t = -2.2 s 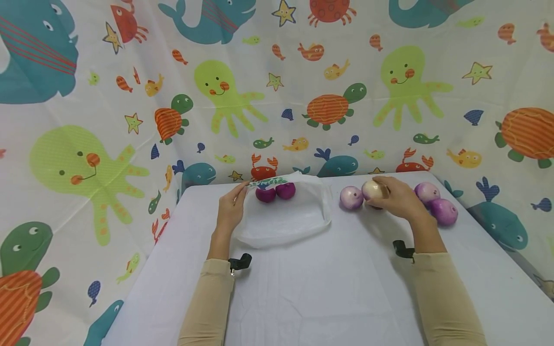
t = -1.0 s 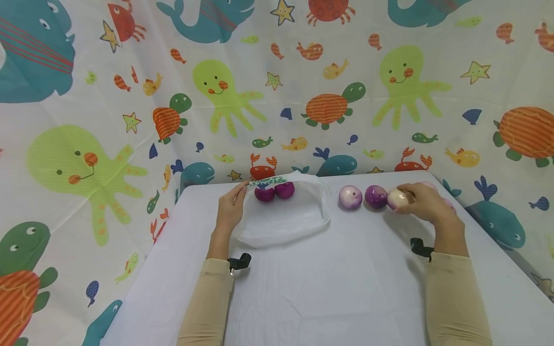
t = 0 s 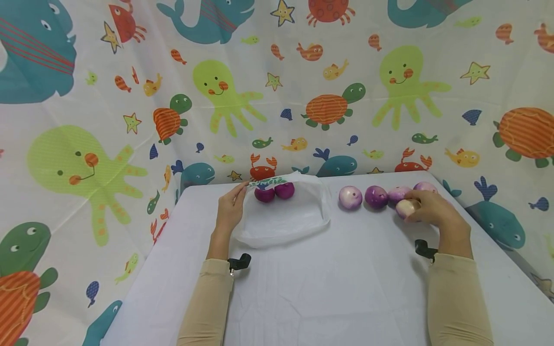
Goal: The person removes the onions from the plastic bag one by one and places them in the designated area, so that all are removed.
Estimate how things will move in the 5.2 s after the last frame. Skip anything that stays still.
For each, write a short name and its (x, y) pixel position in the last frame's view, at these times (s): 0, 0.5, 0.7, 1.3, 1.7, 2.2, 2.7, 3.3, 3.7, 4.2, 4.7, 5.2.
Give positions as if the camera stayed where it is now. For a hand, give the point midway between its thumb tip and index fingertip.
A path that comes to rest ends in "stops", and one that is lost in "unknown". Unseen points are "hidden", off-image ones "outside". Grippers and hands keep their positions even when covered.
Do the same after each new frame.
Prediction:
right hand: (401, 210) (403, 210) (403, 211) (403, 210) (402, 209) (403, 208) (395, 203) (369, 185) (353, 185) (316, 194) (291, 204) (284, 199)

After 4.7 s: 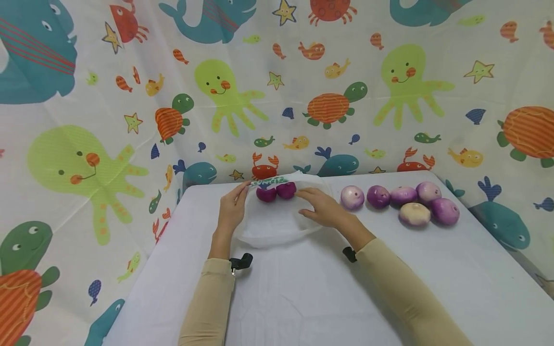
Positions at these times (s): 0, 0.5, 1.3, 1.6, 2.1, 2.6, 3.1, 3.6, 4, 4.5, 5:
dark purple onion: (287, 189) (287, 189) (287, 189) (287, 189) (285, 191) (284, 193) (284, 198) (285, 201) (286, 202) (289, 204) (293, 207)
right hand: (292, 204) (285, 199) (280, 195) (279, 196) (280, 195) (278, 196) (276, 199) (276, 201) (277, 204) (281, 207) (284, 210)

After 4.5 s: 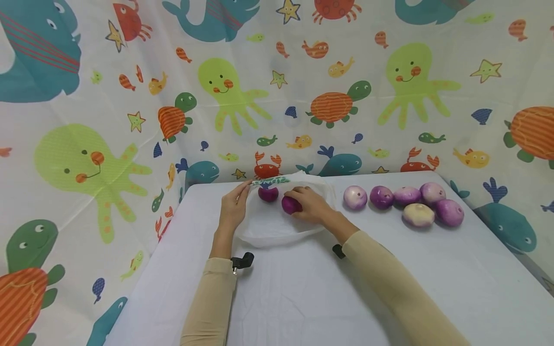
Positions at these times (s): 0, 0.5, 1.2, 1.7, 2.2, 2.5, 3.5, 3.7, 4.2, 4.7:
dark purple onion: (292, 204) (296, 207) (309, 203) (319, 199) (331, 196) (337, 194) (355, 197) (361, 196) (369, 199) (376, 204)
right hand: (283, 206) (287, 209) (299, 206) (308, 200) (320, 196) (327, 194) (347, 196) (351, 197) (360, 200) (367, 204)

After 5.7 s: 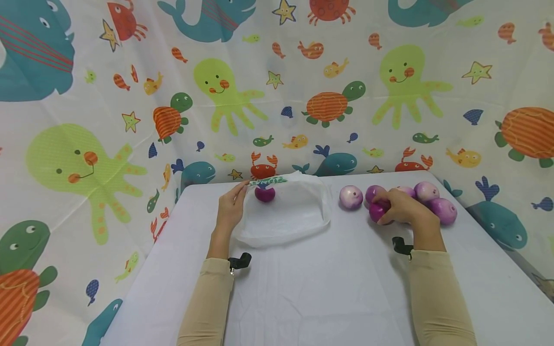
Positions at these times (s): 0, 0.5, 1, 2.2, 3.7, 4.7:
right hand: (371, 213) (372, 214) (374, 215) (370, 202) (320, 193) (289, 206)

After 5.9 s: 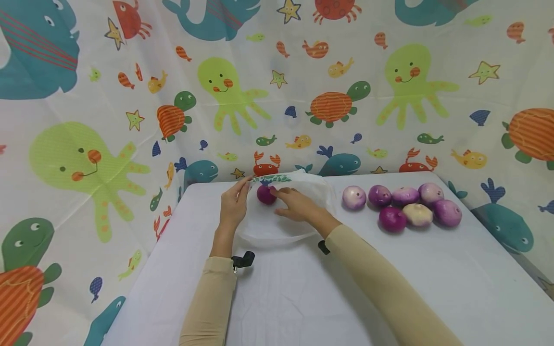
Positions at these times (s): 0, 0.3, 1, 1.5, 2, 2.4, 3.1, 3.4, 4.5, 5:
dark purple onion: (267, 194) (267, 194) (267, 194) (265, 194) (263, 199) (261, 203) (265, 208) (271, 209) (292, 207) (297, 206)
right hand: (267, 203) (265, 201) (260, 201) (257, 201) (255, 201) (254, 205) (256, 211) (260, 212) (282, 210) (286, 209)

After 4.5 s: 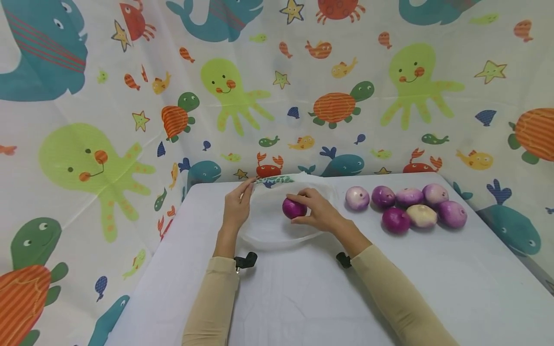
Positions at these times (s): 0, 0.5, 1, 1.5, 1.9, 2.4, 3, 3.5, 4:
dark purple onion: (294, 208) (299, 207) (303, 206) (314, 201) (326, 199) (339, 202) (357, 207) (364, 212) hidden
right hand: (284, 210) (288, 209) (292, 210) (303, 206) (317, 204) (329, 204) (349, 209) (356, 213) unknown

